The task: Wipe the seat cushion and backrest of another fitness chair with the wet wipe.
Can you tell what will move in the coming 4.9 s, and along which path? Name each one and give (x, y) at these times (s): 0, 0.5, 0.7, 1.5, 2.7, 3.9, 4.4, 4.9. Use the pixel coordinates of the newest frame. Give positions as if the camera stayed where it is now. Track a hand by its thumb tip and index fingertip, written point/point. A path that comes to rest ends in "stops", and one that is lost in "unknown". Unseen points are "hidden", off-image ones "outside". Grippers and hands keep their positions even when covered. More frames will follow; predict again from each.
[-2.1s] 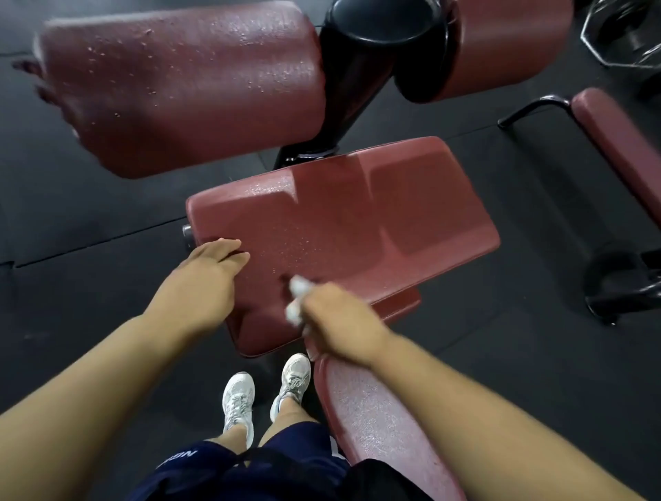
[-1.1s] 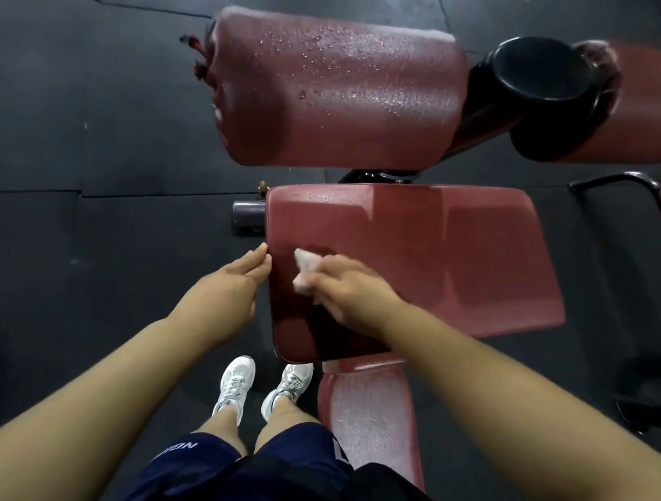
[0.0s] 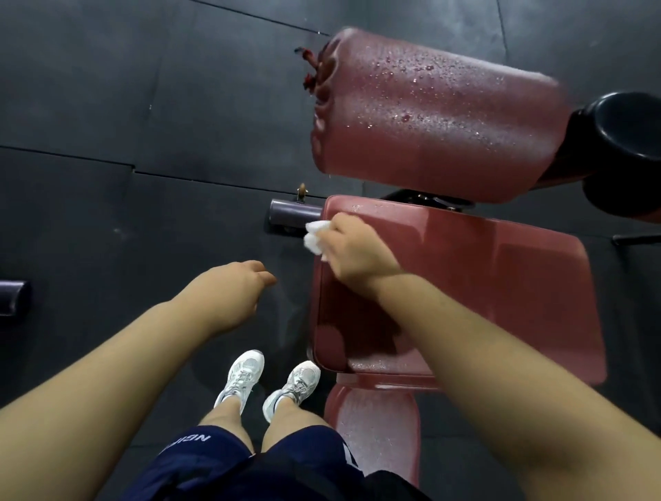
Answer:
white wet wipe: (315, 237) (306, 241) (301, 336) (429, 364) (487, 379) (607, 352) (576, 248) (598, 263)
left hand: (253, 286)/(281, 271) (214, 292)/(242, 280) (220, 296)/(246, 287) (317, 343)/(342, 331) (379, 361)/(411, 357) (467, 299)/(495, 312) (449, 260)/(484, 258) (470, 263)/(501, 262)
right hand: (319, 246)/(321, 245) (309, 234)/(311, 239) (313, 330)/(313, 330) (431, 375)/(422, 373) (477, 388)/(472, 379) (612, 362)/(594, 347) (590, 277)/(574, 264) (601, 291)/(586, 273)

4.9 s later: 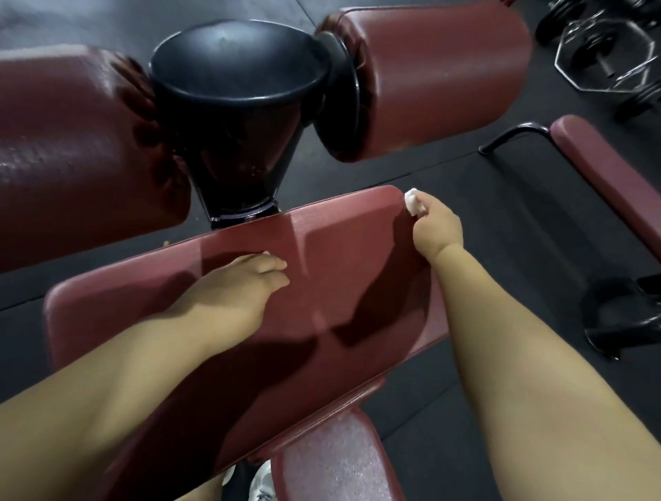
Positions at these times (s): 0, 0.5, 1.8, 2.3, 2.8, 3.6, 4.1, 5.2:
white wet wipe: (413, 202) hidden hidden hidden hidden (38, 314) outside (47, 60)
maroon padded roller: (83, 155) (83, 155) (83, 155) (83, 155) (83, 155) (83, 155) (83, 155) (92, 201)
left hand: (263, 280)/(301, 259) (299, 283)/(328, 271) (230, 297)/(267, 279) (172, 324)/(213, 299) (80, 413)/(127, 356) outside outside outside
right hand: (428, 229)/(410, 217) (396, 185)/(385, 196) (395, 178)/(395, 186) (307, 191)/(312, 197) (189, 225)/(202, 229) (29, 298)/(48, 299) outside (20, 44)/(51, 33)

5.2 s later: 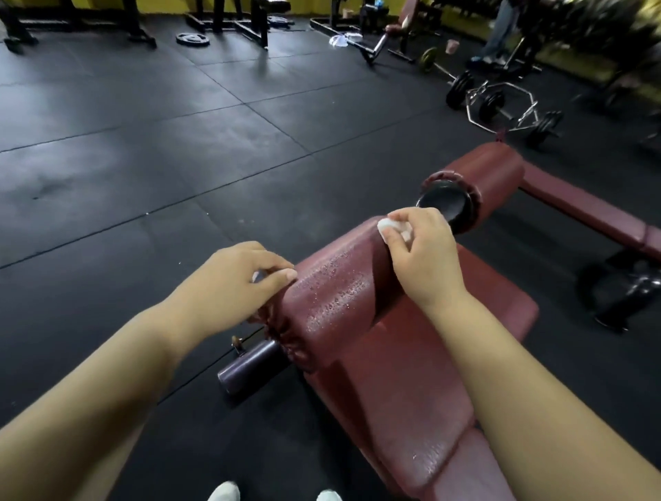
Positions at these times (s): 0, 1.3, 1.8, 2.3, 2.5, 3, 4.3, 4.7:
white wet wipe: (395, 229) (364, 269) (339, 307) (368, 265) (375, 263) (406, 243) (410, 238) (383, 252)
white wet wipe: (258, 276) (250, 300) (253, 304) (237, 292) (230, 288) (242, 286) (251, 291) (240, 289)
maroon padded roller: (336, 292) (351, 298) (355, 295) (343, 284) (340, 283) (346, 283) stops
left hand: (295, 270)/(303, 273) (285, 309)/(302, 275) (291, 320)/(309, 289) (265, 277)/(279, 269) (270, 287)/(285, 248) (276, 280)/(294, 264) (289, 330)/(308, 258) (277, 292)/(289, 265)
right hand: (388, 226)/(390, 219) (364, 262)/(368, 261) (340, 299)/(344, 293) (361, 257)/(364, 265) (362, 254)/(367, 266) (397, 231)/(400, 249) (401, 231)/(404, 243) (376, 245)/(382, 263)

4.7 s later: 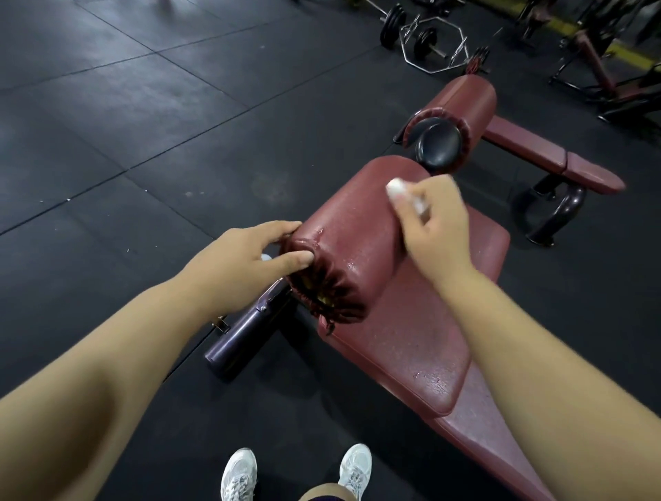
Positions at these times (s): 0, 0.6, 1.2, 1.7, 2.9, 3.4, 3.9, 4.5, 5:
white wet wipe: (406, 195) (406, 187) (407, 189) (378, 269) (202, 144) (262, 110) (314, 45) (340, 49) (397, 83)
white wet wipe: (265, 257) (272, 262) (277, 260) (290, 257) hidden hidden hidden hidden hidden
maroon padded roller: (356, 238) (357, 238) (363, 242) (369, 238) (371, 213) stops
left hand: (316, 252)/(307, 224) (332, 264)/(316, 216) (327, 259)/(329, 234) (352, 271)/(335, 216) (68, 141)/(72, 132) (163, 64)/(164, 60) (259, 11)/(260, 12) (326, 11)/(332, 16) (407, 45)/(413, 50)
right hand: (398, 190)/(406, 207) (401, 181)/(408, 198) (399, 185)/(409, 202) (375, 277)/(378, 285) (205, 137)/(213, 146) (260, 108)/(261, 114) (315, 46)/(325, 38) (345, 46)/(342, 50) (404, 74)/(413, 85)

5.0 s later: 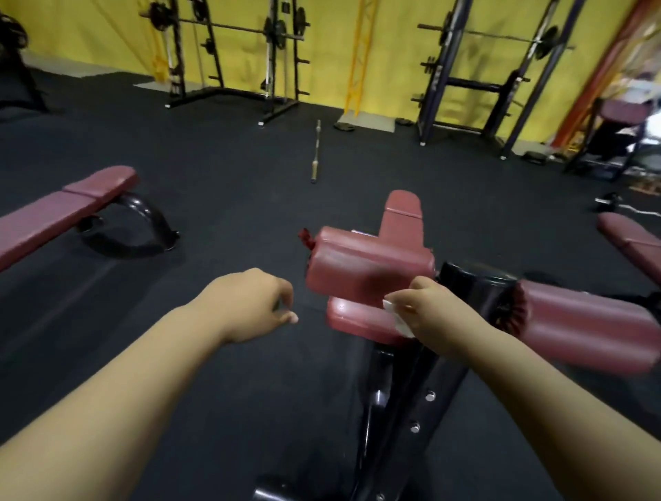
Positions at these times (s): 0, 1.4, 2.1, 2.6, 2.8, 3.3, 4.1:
white wet wipe: (397, 317) (332, 252) (400, 251) (384, 243) (410, 252) (415, 260) (330, 246)
white wet wipe: hidden (319, 227) (318, 212) (319, 215) (327, 220) (326, 221) (313, 225)
left hand: (302, 311)/(291, 305) (310, 253)/(353, 234) (315, 217)/(353, 223) (314, 221)/(347, 226) (322, 229)/(350, 229) (317, 235)/(350, 229) (307, 237)/(342, 229)
right hand: (390, 308)/(383, 300) (324, 265)/(334, 246) (396, 255)/(407, 249) (380, 245)/(390, 245) (403, 254)/(413, 251) (408, 263)/(421, 258) (324, 253)/(336, 245)

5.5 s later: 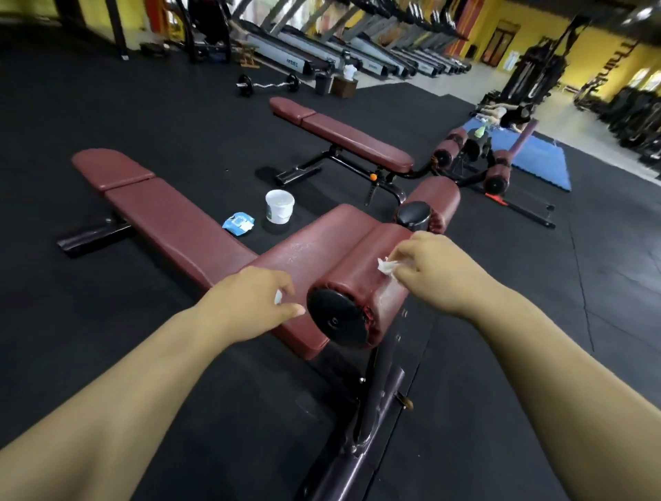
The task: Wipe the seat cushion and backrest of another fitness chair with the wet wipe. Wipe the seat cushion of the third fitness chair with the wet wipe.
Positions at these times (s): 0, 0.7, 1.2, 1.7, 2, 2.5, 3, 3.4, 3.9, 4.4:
white wet wipe: (388, 267) (89, 447) outside hidden hidden hidden hidden hidden hidden hidden
white wet wipe: (278, 296) outside hidden hidden hidden hidden hidden hidden hidden hidden
left hand: (304, 304)/(295, 293) outside unknown
right hand: (392, 261)/(387, 262) (89, 451)/(61, 437) outside unknown

